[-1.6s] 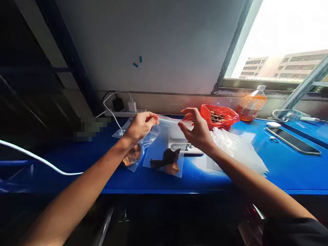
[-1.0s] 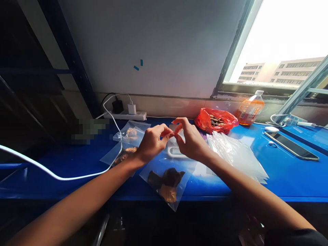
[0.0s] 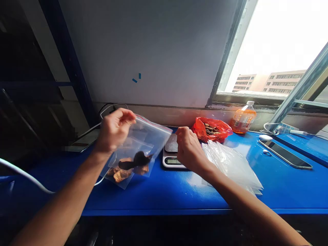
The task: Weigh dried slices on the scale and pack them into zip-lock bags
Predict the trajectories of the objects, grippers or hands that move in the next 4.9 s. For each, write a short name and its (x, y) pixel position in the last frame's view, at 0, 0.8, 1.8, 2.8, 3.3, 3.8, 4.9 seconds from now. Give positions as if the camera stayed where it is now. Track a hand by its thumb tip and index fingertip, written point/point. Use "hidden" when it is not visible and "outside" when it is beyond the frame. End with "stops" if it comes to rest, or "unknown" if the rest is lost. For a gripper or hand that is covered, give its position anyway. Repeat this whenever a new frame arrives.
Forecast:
clear zip-lock bag of dried slices: (138, 146) (130, 132) (124, 139) stops
pale curled dried slice: hidden hidden (211, 124) (179, 142) stops
left hand: (131, 115)/(128, 116) (136, 123)/(133, 120) (143, 140)/(146, 138) (147, 144)/(149, 142) (148, 144)/(149, 143) (148, 145)/(150, 145) (149, 146)/(152, 145)
right hand: (181, 145)/(176, 137) (214, 132)/(212, 131) (212, 129)/(208, 124) (179, 146)/(178, 142) (214, 126)/(215, 128) (209, 129)/(209, 132) (214, 125)/(210, 125)

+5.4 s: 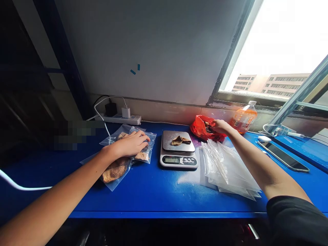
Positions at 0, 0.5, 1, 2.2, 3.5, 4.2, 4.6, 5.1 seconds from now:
dark-backed curled dried slice: hidden hidden hidden (214, 133) (213, 133) (211, 131) (206, 132) (206, 133)
right hand: (211, 129)/(211, 128) (211, 128)/(213, 129) (212, 127)/(214, 129) (214, 138)/(210, 135) (215, 136)/(211, 134) (211, 135)/(206, 128) (203, 136)/(202, 131) (203, 133)/(203, 130)

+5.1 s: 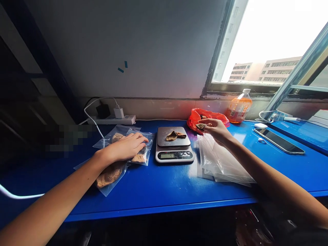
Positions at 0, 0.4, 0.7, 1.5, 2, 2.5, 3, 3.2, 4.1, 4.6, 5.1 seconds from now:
dark-backed curled dried slice: (200, 126) (200, 127) (199, 128) (198, 130) (199, 129) (199, 130) (184, 128) (178, 124) (176, 130) stops
right hand: (197, 126)/(197, 124) (198, 127)/(198, 125) (198, 128)/(198, 127) (197, 129)/(197, 128) (197, 130)/(197, 129) (200, 131)/(197, 129) (191, 127)/(184, 128) (184, 125)/(176, 126) (185, 121)/(181, 123) (213, 108)/(208, 109) (204, 117)/(205, 118)

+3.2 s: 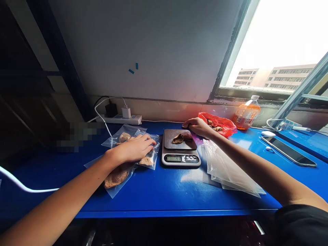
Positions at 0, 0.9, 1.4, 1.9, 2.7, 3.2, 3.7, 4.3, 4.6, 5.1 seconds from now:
dark-backed curled dried slice: (185, 126) (183, 133) stops
reddish-brown dried slice: hidden hidden hidden hidden hidden hidden (218, 125) (226, 122) (224, 123) (222, 124)
right hand: (191, 129)/(183, 129) (192, 124)/(188, 126) (221, 113)/(216, 113) (210, 122)/(211, 122) (219, 121)/(221, 120) (221, 129)/(215, 129) (222, 125)/(217, 123) (228, 124)/(223, 120) unknown

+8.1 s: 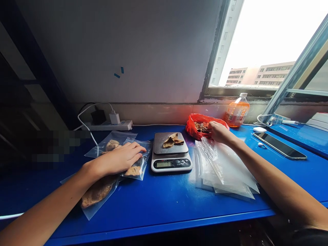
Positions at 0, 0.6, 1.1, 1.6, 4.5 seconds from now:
reddish-brown dried slice: hidden hidden (211, 129) (210, 123) (175, 147)
right hand: (213, 135)/(210, 132) (214, 135)/(210, 132) (214, 133)/(210, 131) (208, 124)/(213, 124) (217, 140)/(222, 142)

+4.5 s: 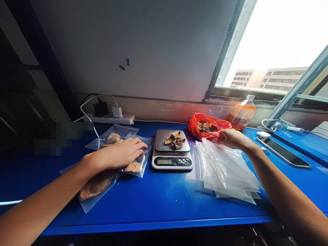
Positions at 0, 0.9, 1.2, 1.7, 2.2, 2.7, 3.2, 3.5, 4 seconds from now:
small dark dried slice: hidden hidden hidden hidden (210, 121) (215, 123) (186, 132) (179, 131) (178, 137)
right hand: (220, 141)/(225, 143) (212, 128)/(208, 127) (213, 125)/(207, 124) (211, 126)/(208, 124) (211, 123)/(208, 123) (213, 123)/(212, 124) (190, 133)/(186, 131) (182, 130)/(182, 132) (180, 134)/(179, 133)

